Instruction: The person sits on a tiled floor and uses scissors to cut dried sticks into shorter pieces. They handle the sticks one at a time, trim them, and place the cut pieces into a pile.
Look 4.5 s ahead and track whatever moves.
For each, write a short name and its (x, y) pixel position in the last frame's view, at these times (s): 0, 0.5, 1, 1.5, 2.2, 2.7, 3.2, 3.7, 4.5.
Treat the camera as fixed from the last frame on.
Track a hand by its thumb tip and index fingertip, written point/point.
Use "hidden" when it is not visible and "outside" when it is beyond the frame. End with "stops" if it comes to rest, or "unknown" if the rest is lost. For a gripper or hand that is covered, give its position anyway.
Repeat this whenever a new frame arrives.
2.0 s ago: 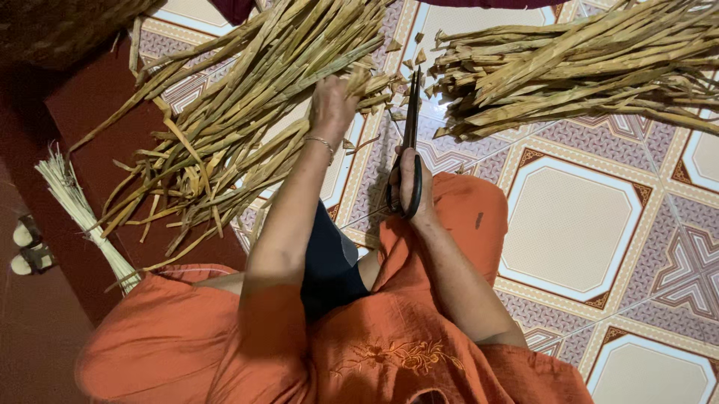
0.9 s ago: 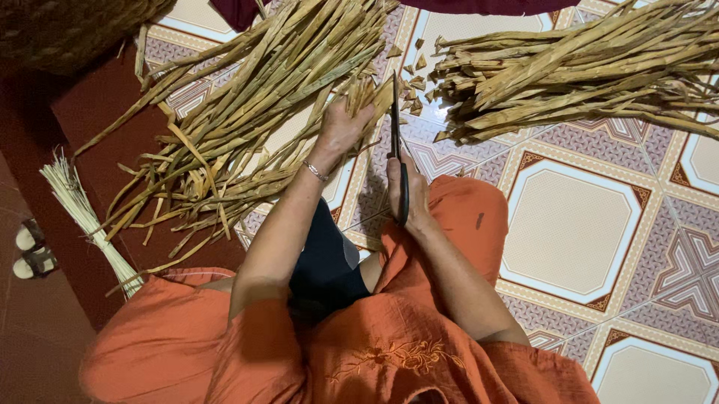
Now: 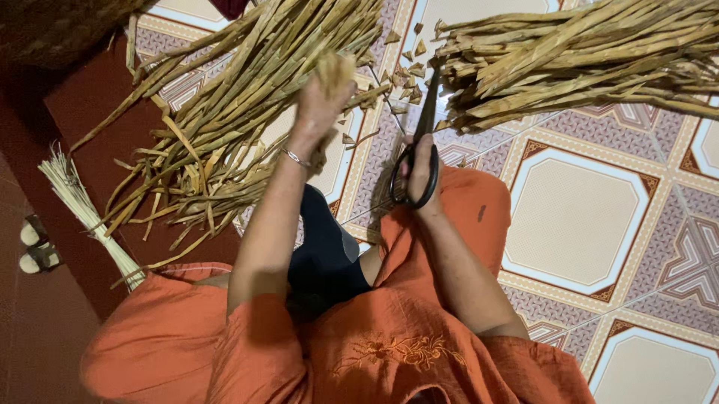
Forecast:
black-handled scissors: (422, 137) (414, 139) (397, 137) (391, 140) (391, 135) (392, 127) (386, 126) (391, 132) (404, 133)
thick bunch of dried stalks: (306, 140) (296, 136) (308, 151) (309, 154) (303, 155) (300, 152) (294, 142) (291, 167) (284, 185)
left hand: (352, 86)/(349, 88) (350, 98)/(351, 91) (366, 104)/(362, 108) (373, 103)/(368, 102) (371, 96)/(369, 102) (366, 81)/(362, 85) (356, 72)/(358, 80) (345, 93)/(348, 95) (329, 159)/(328, 155)
right hand: (426, 137)/(400, 143) (417, 142)/(398, 147) (396, 151)/(392, 150) (390, 151)/(383, 155) (401, 141)/(378, 147) (393, 144)/(387, 133) (385, 145)/(381, 126) (402, 142)/(380, 136) (410, 131)/(395, 134)

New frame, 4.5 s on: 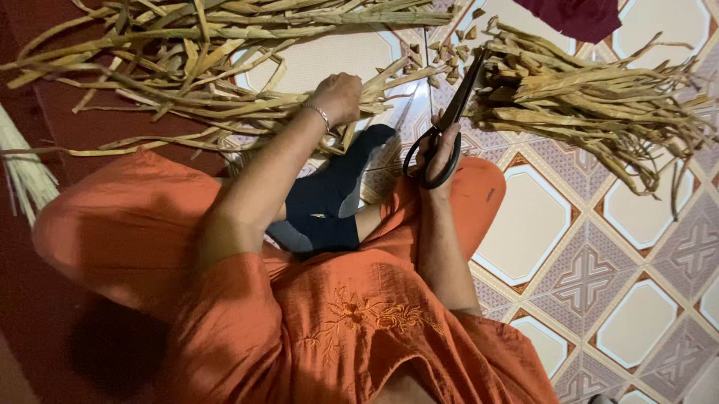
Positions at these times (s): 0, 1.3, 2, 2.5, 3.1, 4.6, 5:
black-handled scissors: (446, 123) (407, 135) (393, 122) (393, 124) (443, 124) (370, 144) (370, 141)
thick bunch of dried stalks: (286, 110) (306, 125) (111, 90) (193, 72) (284, 106) (280, 138) (279, 140)
left hand: (347, 108)/(347, 103) (382, 80)/(384, 75) (193, 38)/outside (299, 44)/(309, 40) (387, 81)/(385, 77) (344, 95)/(344, 100) (341, 98)/(338, 110)
right hand: (457, 125)/(431, 119) (408, 155)/(393, 135) (388, 123)/(392, 134) (387, 130)/(386, 141) (440, 132)/(425, 126) (368, 163)/(364, 148) (381, 158)/(361, 146)

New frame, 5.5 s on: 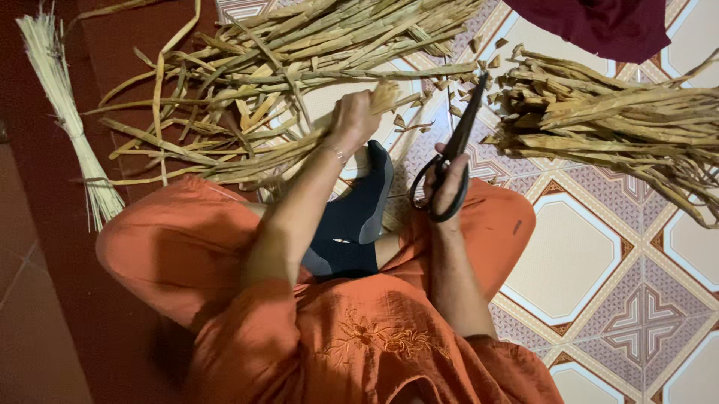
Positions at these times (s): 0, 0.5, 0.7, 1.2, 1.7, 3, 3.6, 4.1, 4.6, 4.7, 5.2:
black-handled scissors: (455, 148) (431, 148) (410, 154) (399, 160) (394, 158) (413, 113) (416, 129) stops
thick bunch of dried stalks: (301, 146) (324, 144) (334, 152) (327, 158) (326, 160) (396, 148) (421, 146) (453, 132) (540, 138) (555, 144) (609, 143)
left hand: (377, 114)/(376, 110) (391, 95)/(384, 104) (380, 105)/(382, 104) (373, 117)/(377, 112) (369, 118)/(373, 119) (486, 144)/(504, 131) (432, 157)/(453, 108) (333, 115)/(333, 117) (272, 97)/(255, 77) (283, 114)/(266, 85) (352, 88)/(339, 56)
right hand: (467, 156)/(437, 147) (436, 163)/(421, 144) (415, 172)/(407, 146) (396, 183)/(398, 154) (398, 178)/(386, 156) (452, 130)/(447, 122) (495, 123)/(483, 121) (576, 116)/(556, 122) (656, 146)/(640, 136) (665, 147)/(651, 139) outside

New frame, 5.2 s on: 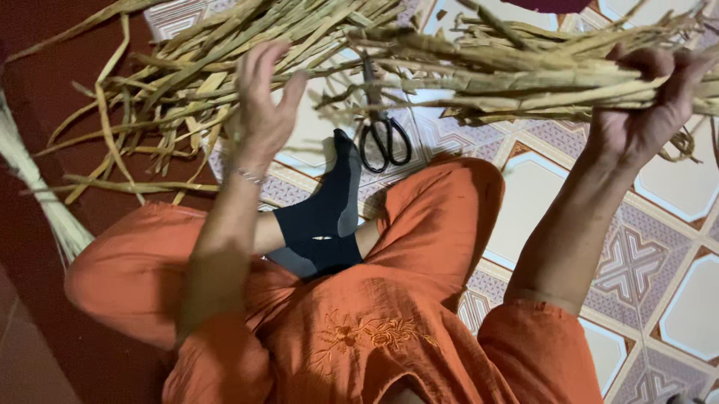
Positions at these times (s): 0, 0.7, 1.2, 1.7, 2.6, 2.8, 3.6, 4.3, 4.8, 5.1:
thick bunch of dried stalks: (573, 88) (534, 96) hidden hidden (586, 89) (566, 72) (555, 70) hidden hidden hidden
large loose pile of long dried stalks: (253, 50) (253, 50) (253, 50) (253, 50) (253, 50) (253, 50) (265, 10) (287, 52) (230, 106) (243, 95)
small bunch of a few dried stalks: hidden hidden hidden hidden hidden hidden (102, 11) (102, 11) (102, 11) (90, 69)
left hand: (309, 80)/(288, 49) (244, 54)/(253, 57) (256, 94)/(257, 88) (267, 113)/(270, 107) (277, 116)/(273, 108) (277, 108)/(238, 54) (268, 55)/outside (263, 105)/(250, 61) (214, 165)/(201, 152) (130, 88)/(111, 47)
right hand: (708, 68)/(683, 77) (640, 80)/(622, 82) outside unknown

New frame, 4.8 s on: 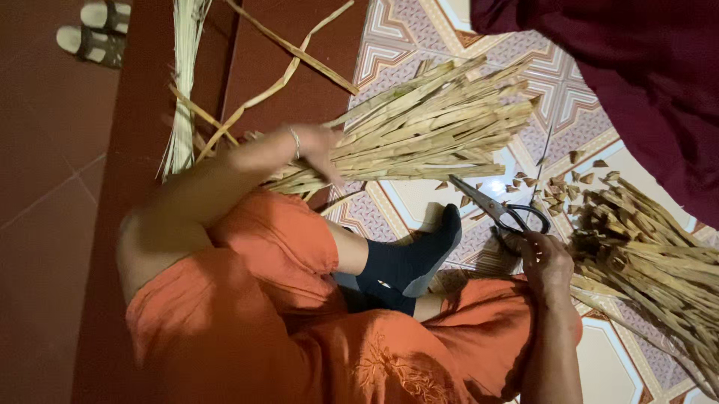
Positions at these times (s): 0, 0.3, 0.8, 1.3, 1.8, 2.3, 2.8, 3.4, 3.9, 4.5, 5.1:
black-handled scissors: (499, 212) (501, 219) (501, 224) (505, 238) (504, 238) (498, 237) (494, 239) (515, 236) (495, 229) (477, 226) (492, 229)
large loose pile of long dried stalks: (376, 137) (393, 130) stops
small bunch of a few dried stalks: (298, 54) (294, 52) (340, 83) (434, 166) (453, 198) (455, 206) (455, 206) (421, 169) (411, 132) (464, 155) (461, 193)
left hand: (332, 172)/(326, 155) (304, 74)/(313, 39) (369, 62)/(376, 62) (472, 149)/(469, 155) (480, 186)/(480, 186) (479, 199)/(478, 199) (475, 201)/(474, 201) (452, 156)/(444, 154) (438, 119)/(434, 119) (495, 144)/(498, 137) (489, 180)/(484, 188)
right hand: (523, 241)/(528, 234) (517, 241)/(522, 222) (501, 241)/(519, 220) (506, 253)/(527, 233) (521, 260)/(490, 228) (504, 255)/(484, 228) (498, 252)/(476, 236) (523, 248)/(497, 228) (492, 239)/(483, 225) (476, 239)/(469, 224) (486, 244)/(484, 228)

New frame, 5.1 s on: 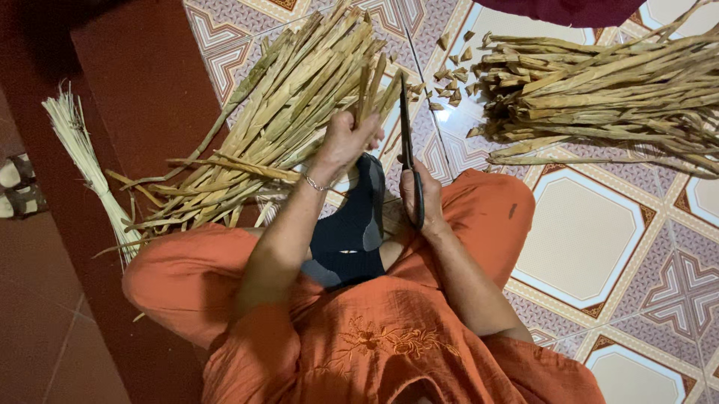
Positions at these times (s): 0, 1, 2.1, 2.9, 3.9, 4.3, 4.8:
black-handled scissors: (407, 155) (411, 158) (407, 155) (407, 157) (399, 127) (398, 120) (398, 120)
small bunch of a few dried stalks: (346, 144) (353, 154) (331, 133) (352, 149) (349, 150) (356, 160) (469, 121)
left hand: (376, 115)/(379, 124) (384, 133)/(386, 141) (362, 106)/(358, 109) (385, 129)/(383, 130) (371, 118)/(372, 117) (382, 143)/(386, 99) (338, 118)/(341, 112)
right hand: (406, 171)/(402, 158) (413, 168)/(404, 168) (413, 167)/(403, 150) (406, 169)/(400, 166) (394, 149)/(409, 126) (397, 131)/(402, 137) (569, 93)/(557, 121)

